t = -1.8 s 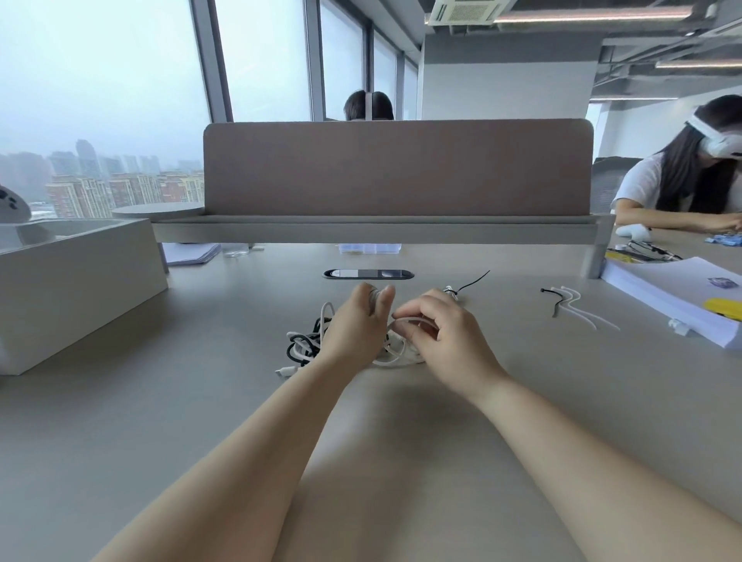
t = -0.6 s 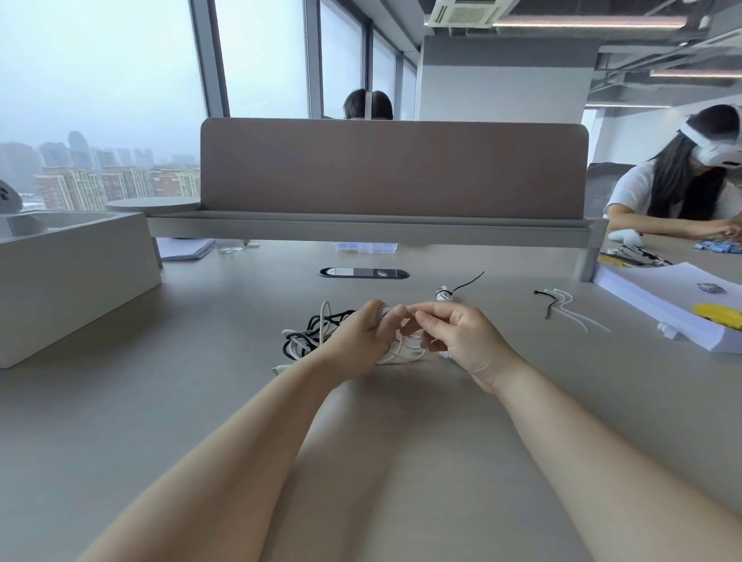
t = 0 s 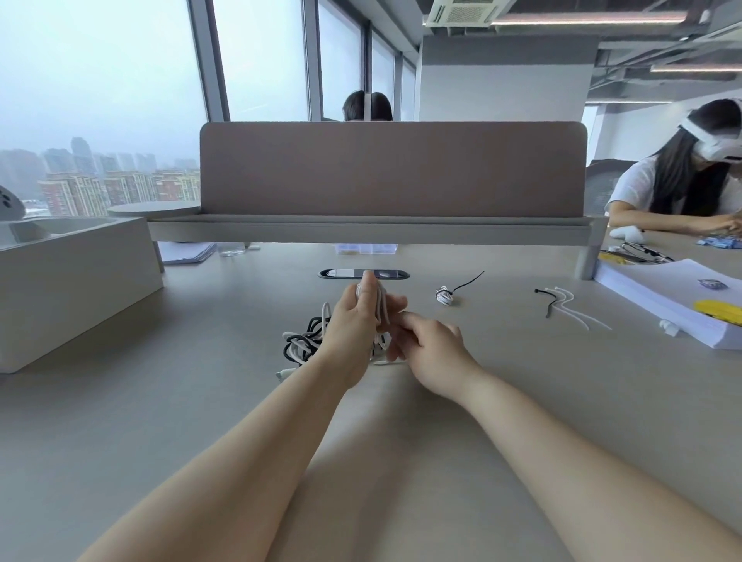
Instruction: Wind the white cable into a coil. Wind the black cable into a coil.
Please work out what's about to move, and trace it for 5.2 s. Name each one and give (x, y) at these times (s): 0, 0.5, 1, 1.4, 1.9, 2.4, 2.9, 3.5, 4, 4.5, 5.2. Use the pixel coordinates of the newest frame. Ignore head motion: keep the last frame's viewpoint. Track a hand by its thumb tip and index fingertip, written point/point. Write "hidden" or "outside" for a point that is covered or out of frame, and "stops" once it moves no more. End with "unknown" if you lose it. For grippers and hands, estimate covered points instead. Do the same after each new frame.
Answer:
white cable: (379, 302) (353, 299) (393, 321) (396, 311) (387, 312) (386, 307) (368, 297) (381, 298) (404, 321) (434, 320) (440, 298)
left hand: (368, 270)/(385, 293) (357, 274)/(359, 301) (400, 286)/(402, 319) (417, 304)/(407, 324) (394, 290)/(402, 308) (386, 282)/(397, 301) (378, 278)/(378, 309) (395, 286)/(380, 304) (416, 329)/(397, 300) (441, 316)/(439, 317) (449, 299)/(427, 308)
right hand: (391, 322)/(378, 332) (383, 326)/(383, 331) (396, 309)/(409, 302) (411, 304)/(406, 289) (418, 291)/(413, 286) (409, 304)/(410, 315) (394, 339)/(391, 323) (418, 305)/(404, 303) (399, 307)/(395, 308) (425, 297)/(428, 307) (510, 304)/(539, 314)

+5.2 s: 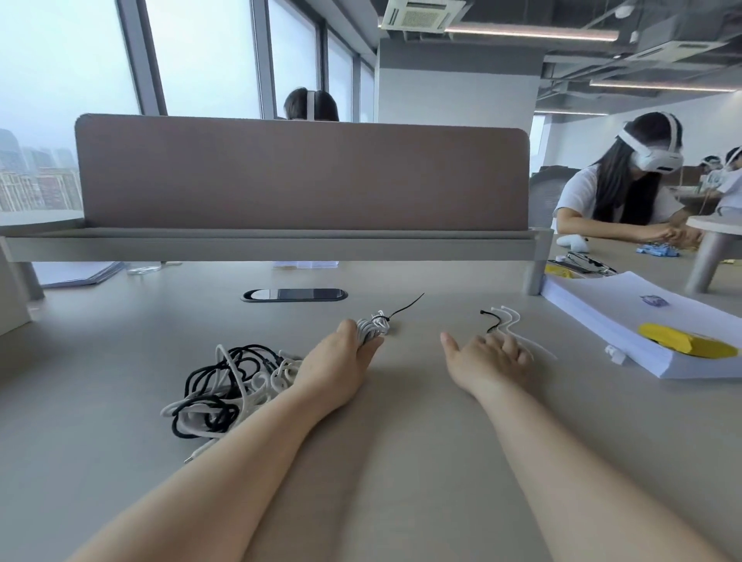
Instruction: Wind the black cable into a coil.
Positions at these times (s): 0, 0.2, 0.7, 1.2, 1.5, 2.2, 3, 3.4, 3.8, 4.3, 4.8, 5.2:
white cable: (368, 333) (374, 336) (377, 339) (381, 348) (362, 335) (359, 333) (350, 331) (354, 338) (354, 342) (354, 344) hidden hidden
black twist tie: (496, 319) (467, 322) (368, 308) (355, 341) (366, 346) (377, 329) (371, 339) (358, 326) (350, 332) (350, 335) (355, 333) (364, 332)
left hand: (377, 334)/(352, 345) (384, 338)/(356, 348) (400, 343)/(375, 358) (409, 342)/(388, 378) (382, 325)/(374, 353) (377, 327)/(368, 342) (360, 319)/(359, 348) (368, 332)/(355, 353) (362, 335)/(355, 347) (361, 339)/(356, 347) (372, 349)/(366, 344) (388, 364)/(398, 344)
right hand: (450, 334)/(483, 340) (458, 333)/(482, 344) (425, 310)/(405, 331) (411, 320)/(400, 352) (402, 324)/(397, 350) (388, 313)/(392, 308) (384, 316)/(382, 318) (364, 329)/(362, 333) (363, 333)/(360, 336) (364, 335)/(359, 339) (363, 332)/(358, 335) (367, 335)/(365, 337)

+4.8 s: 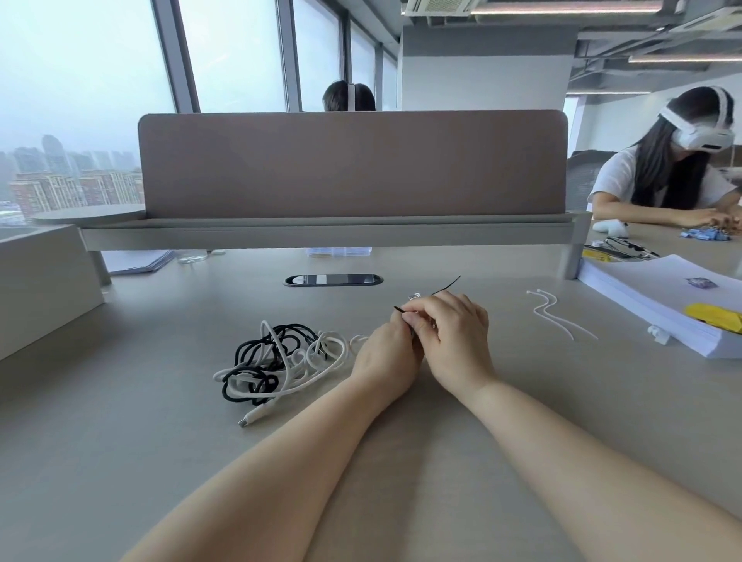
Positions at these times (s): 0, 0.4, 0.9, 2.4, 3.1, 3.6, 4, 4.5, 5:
white cable: hidden hidden hidden (387, 306) (381, 305) (397, 307) (394, 306) (413, 295) (419, 301)
black twist tie: (400, 309) (408, 308) (401, 314) (382, 308) (395, 312) (410, 308) (404, 303) (429, 292) (421, 299)
left hand: (415, 326)/(408, 322) (433, 337)/(439, 321) (423, 321)/(409, 323) (400, 304)/(398, 318) (397, 288)/(399, 311) (405, 278)/(410, 305) (397, 304)/(411, 301) (413, 297)/(410, 302) (422, 306)/(400, 287)
right hand: (408, 308)/(403, 311) (410, 312)/(409, 313) (404, 313)/(404, 316) (397, 316)/(404, 323) (404, 308)/(407, 322) (421, 304)/(424, 313) (418, 298)/(422, 310) (416, 301)/(424, 300) (433, 289)/(439, 289)

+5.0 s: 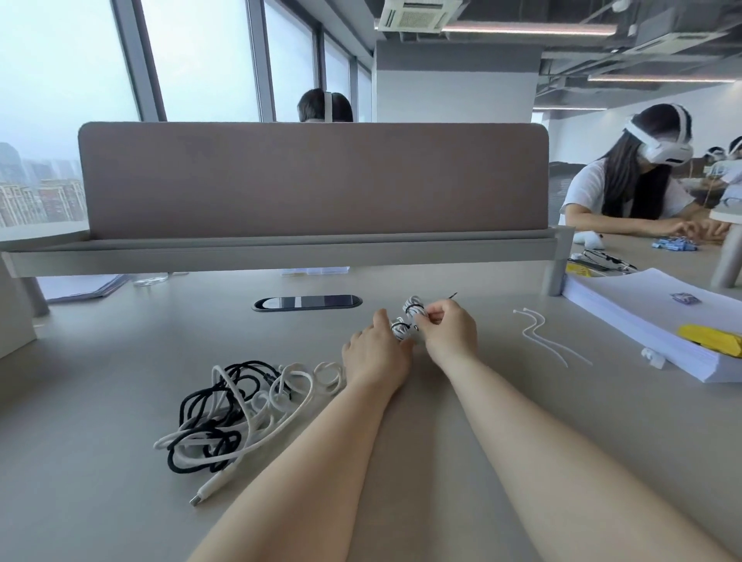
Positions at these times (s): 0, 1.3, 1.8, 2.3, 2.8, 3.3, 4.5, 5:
tangle of black and white cables: (238, 415) (238, 415) (287, 403) (322, 387) (309, 391) (305, 401) (313, 399) (307, 396)
left hand: (405, 334)/(381, 312) (377, 381)/(352, 344) (355, 391)/(332, 362) (348, 418)/(347, 403) (338, 399)/(330, 351) (314, 391)/(325, 364) (309, 389)/(344, 371) (332, 373)/(344, 353)
right hand: (417, 314)/(423, 314) (392, 364)/(385, 357) (366, 387)/(354, 378) (374, 375)/(388, 354) (382, 373)/(376, 371) (351, 374)/(355, 391) (402, 348)/(393, 360) (368, 375)/(359, 370)

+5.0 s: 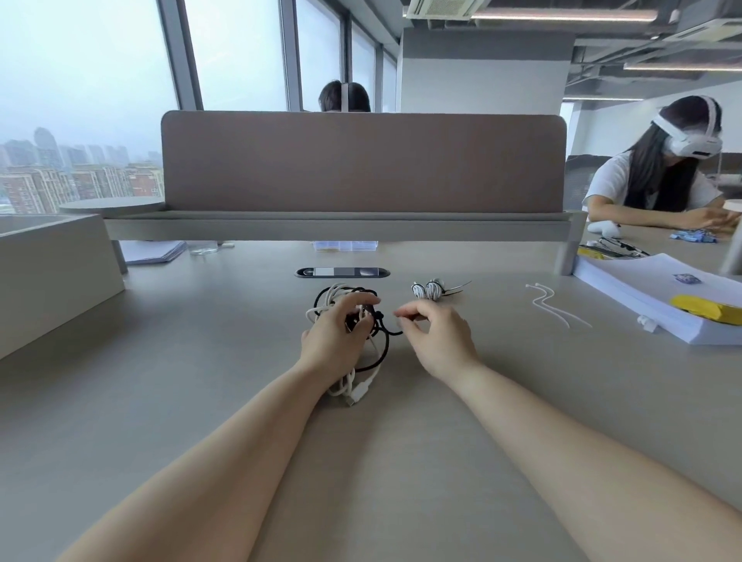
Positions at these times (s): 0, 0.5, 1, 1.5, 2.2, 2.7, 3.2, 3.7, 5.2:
tangle of black and white cables: (354, 330) (362, 334) (367, 335) (366, 335) (370, 352) (370, 349) (370, 354) (368, 348) (355, 343)
left hand: (374, 314)/(385, 296) (385, 318)/(394, 312) (383, 322)/(381, 322) (379, 328)/(381, 325) (393, 339)/(395, 334) (396, 335)/(396, 329) (392, 348)/(390, 355) (384, 342)/(386, 340) (355, 309)/(355, 306)
right hand: (401, 319)/(394, 315) (394, 318)/(392, 321) (402, 308)/(391, 323) (386, 324)/(388, 323) (411, 324)/(410, 324) (395, 334)/(398, 333) (412, 329)/(406, 325) (418, 298)/(411, 299) (421, 305)/(430, 317)

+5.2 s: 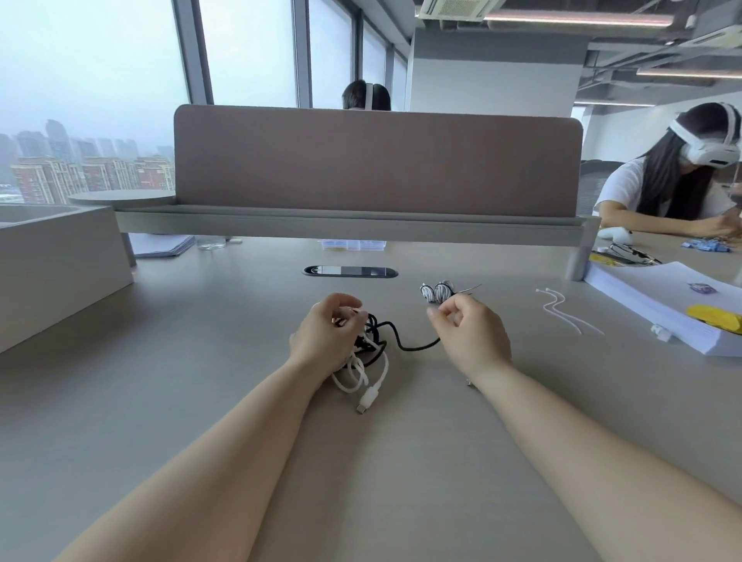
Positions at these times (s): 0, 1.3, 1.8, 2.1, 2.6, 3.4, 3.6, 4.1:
tangle of black and white cables: (363, 343) (381, 329) (376, 327) (373, 316) (374, 317) (371, 321) (372, 321) (381, 327)
left hand: (365, 309)/(365, 306) (397, 311)/(388, 321) (380, 323)/(393, 311) (377, 310)/(381, 313) (377, 303)/(376, 313) (368, 300)/(369, 305) (356, 308)/(371, 296) (377, 322)/(380, 300)
right hand: (432, 307)/(441, 319) (412, 302)/(408, 307) (403, 312)/(390, 299) (403, 309)/(396, 318) (419, 288)/(419, 297) (413, 306)/(429, 313) (422, 299)/(427, 310) (405, 318)/(406, 315)

